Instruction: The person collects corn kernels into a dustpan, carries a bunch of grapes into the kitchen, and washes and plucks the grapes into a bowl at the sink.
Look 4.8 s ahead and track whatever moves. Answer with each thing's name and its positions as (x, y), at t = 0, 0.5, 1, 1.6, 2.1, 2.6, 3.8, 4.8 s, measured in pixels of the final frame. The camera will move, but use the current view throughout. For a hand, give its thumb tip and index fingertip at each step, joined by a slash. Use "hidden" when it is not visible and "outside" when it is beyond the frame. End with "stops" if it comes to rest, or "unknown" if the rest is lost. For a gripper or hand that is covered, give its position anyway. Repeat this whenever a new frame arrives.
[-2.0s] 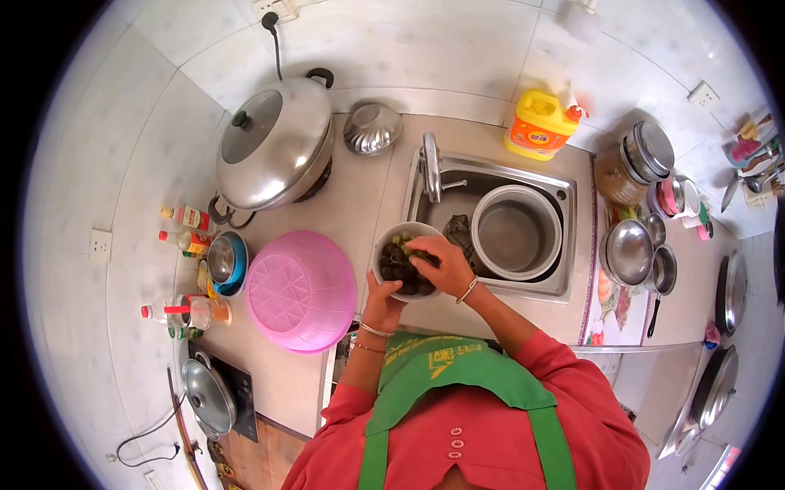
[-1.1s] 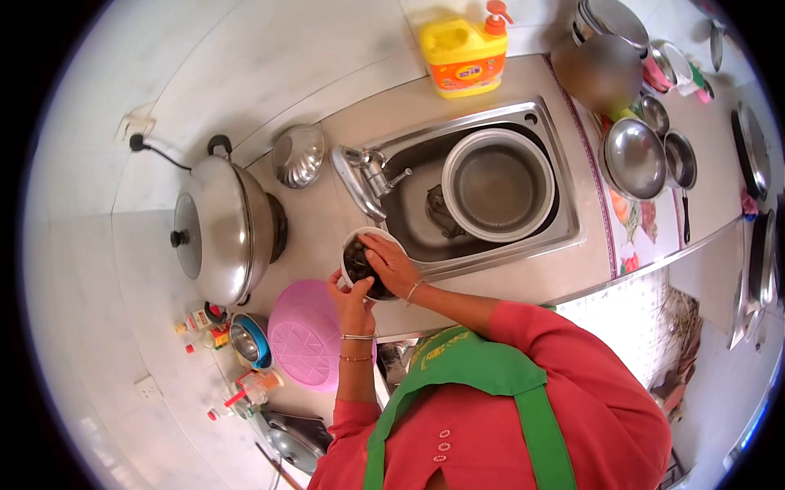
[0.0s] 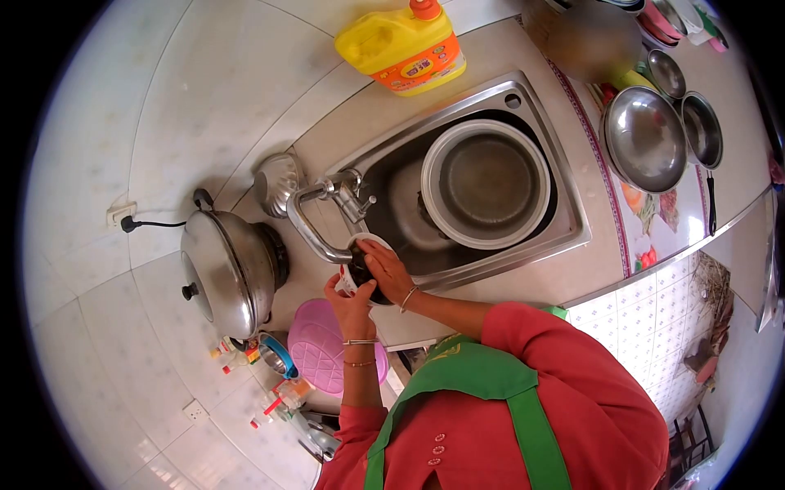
white bowl of dark grapes: (368, 268) (379, 271) (480, 253) (676, 144) (657, 134) (655, 142) hidden hidden
left hand: (371, 283)/(342, 275) (379, 287)/(350, 277) (455, 279)/(441, 253) (644, 155)/(641, 133) (636, 140)/(621, 127) (620, 135)/(605, 142) (412, 460)/(412, 458) outside
right hand: (369, 258)/(361, 242) (374, 263)/(366, 245) (474, 246)/(475, 215) (685, 132)/(687, 108) (661, 123)/(661, 99) (657, 122)/(654, 101) (403, 462)/(400, 459) outside

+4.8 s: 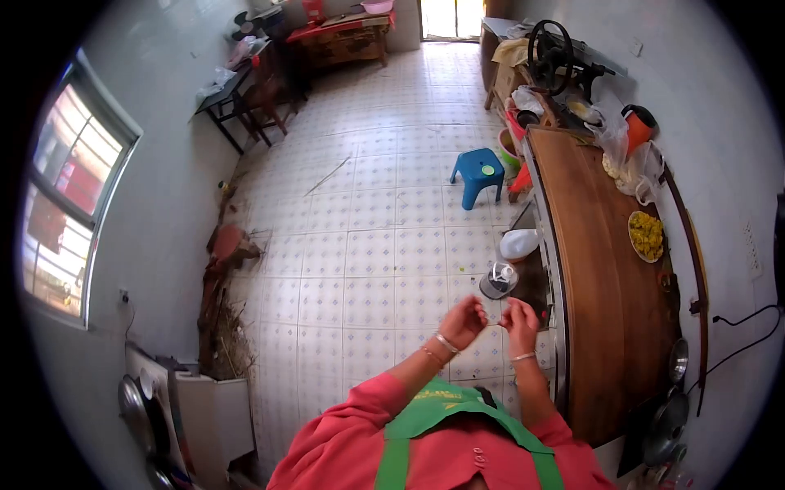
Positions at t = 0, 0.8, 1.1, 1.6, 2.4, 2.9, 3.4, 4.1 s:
mesh door curtain: (450, 17) (450, 17) (450, 17) (450, 17) (450, 17) (450, 17) (450, 17) outside
left hand: (471, 295)/(475, 303) (374, 98)/(376, 99) (364, 83)/(367, 81) (394, 28)/(396, 27) (386, 1)/outside outside outside outside
right hand: (516, 303)/(509, 301) (412, 81)/(410, 85) (393, 56)/(391, 61) (424, 21)/(422, 24) outside outside outside outside

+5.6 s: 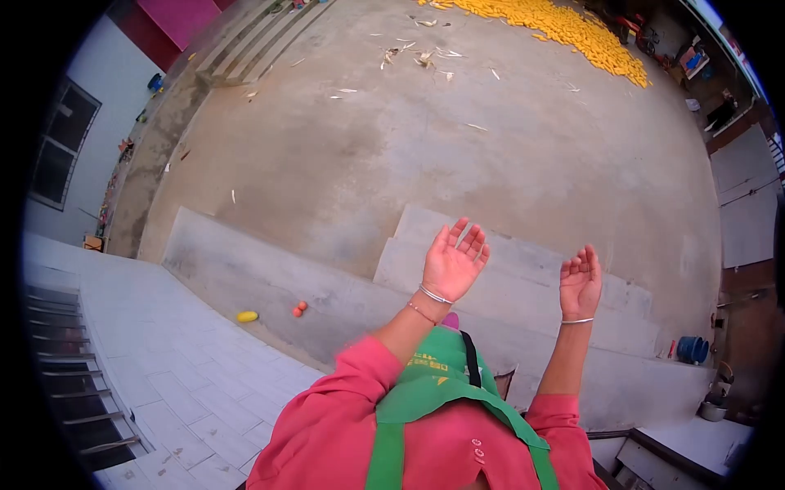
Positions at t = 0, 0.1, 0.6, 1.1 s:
left hand: (447, 223)/(464, 219) (443, 204)/(460, 199) (357, 126)/(366, 120) (312, 122)/(315, 115)
right hand: (595, 257)/(589, 246) (575, 220)/(569, 211) (438, 104)/(432, 103) (356, 83)/(353, 85)

